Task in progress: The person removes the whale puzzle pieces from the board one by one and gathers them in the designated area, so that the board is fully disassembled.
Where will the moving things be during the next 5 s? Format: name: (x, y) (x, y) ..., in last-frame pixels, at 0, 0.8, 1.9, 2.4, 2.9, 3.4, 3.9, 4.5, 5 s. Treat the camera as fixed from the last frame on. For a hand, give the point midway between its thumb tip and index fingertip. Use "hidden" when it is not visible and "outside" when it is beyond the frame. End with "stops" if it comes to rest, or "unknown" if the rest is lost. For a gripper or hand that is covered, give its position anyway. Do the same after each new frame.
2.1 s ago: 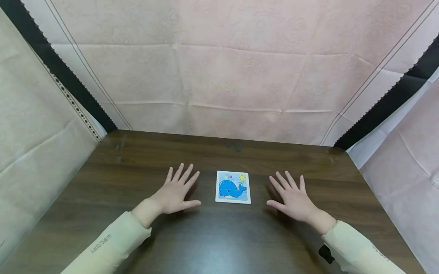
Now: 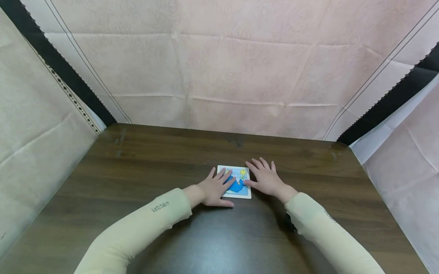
puzzle piece with yellow sun: (243, 173) (243, 172) (243, 171) (243, 172) (243, 172) (246, 169) (258, 168) (274, 168) (286, 170)
right hand: (243, 173) (241, 176) (240, 173) (242, 169) (242, 170) (247, 166) (259, 165) (274, 165) (284, 167)

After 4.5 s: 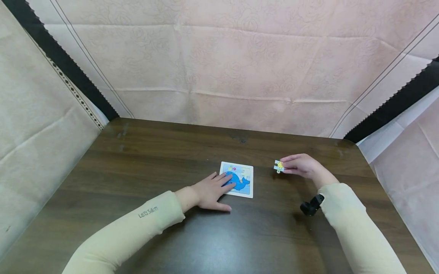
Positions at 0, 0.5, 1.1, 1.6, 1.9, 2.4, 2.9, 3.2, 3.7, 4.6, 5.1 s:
puzzle piece with yellow sun: (279, 166) (292, 169) (298, 175) stops
right hand: (278, 163) (289, 165) (297, 169) (295, 171) (292, 168) (264, 159) (246, 161) (241, 162) (238, 162) (237, 166) (236, 166)

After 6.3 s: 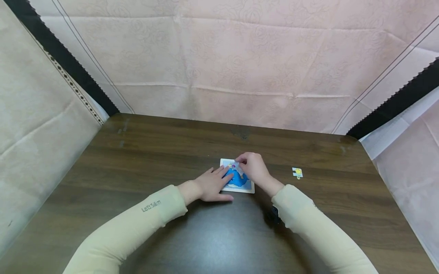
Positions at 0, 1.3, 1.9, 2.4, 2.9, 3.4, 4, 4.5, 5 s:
puzzle piece with pink spot: (236, 164) (273, 165) (281, 170) stops
right hand: (236, 162) (276, 163) (284, 168) (286, 166) (267, 159) (239, 158) (231, 160) stops

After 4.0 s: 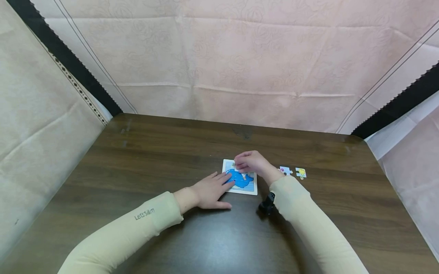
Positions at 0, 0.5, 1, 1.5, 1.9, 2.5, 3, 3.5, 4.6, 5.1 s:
pale blue corner puzzle piece: (230, 165) (230, 165) (230, 164) (237, 162) (247, 161) (260, 162) (266, 165) stops
right hand: (233, 160) (232, 160) (231, 162) (239, 159) (249, 158) (263, 160) (268, 163) (268, 165) (261, 163) (249, 167)

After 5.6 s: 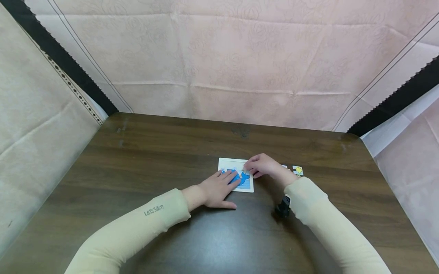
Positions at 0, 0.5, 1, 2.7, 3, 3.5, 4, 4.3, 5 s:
whale tail puzzle piece: (246, 176) (245, 176) (246, 176) (274, 178) (282, 177) (295, 182) (302, 185) stops
right hand: (243, 167) (242, 166) (243, 170) (272, 175) (281, 175) (293, 178) (299, 182) (301, 181) (298, 174)

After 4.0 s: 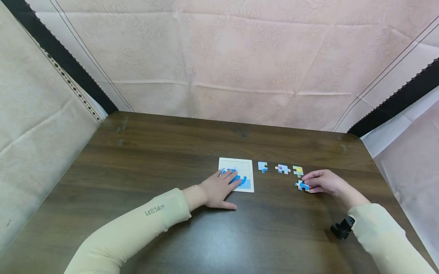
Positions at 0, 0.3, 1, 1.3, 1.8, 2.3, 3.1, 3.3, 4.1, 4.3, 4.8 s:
right hand: (300, 182) (301, 182) (299, 174) (287, 169) (256, 163) (237, 165) (234, 167) stops

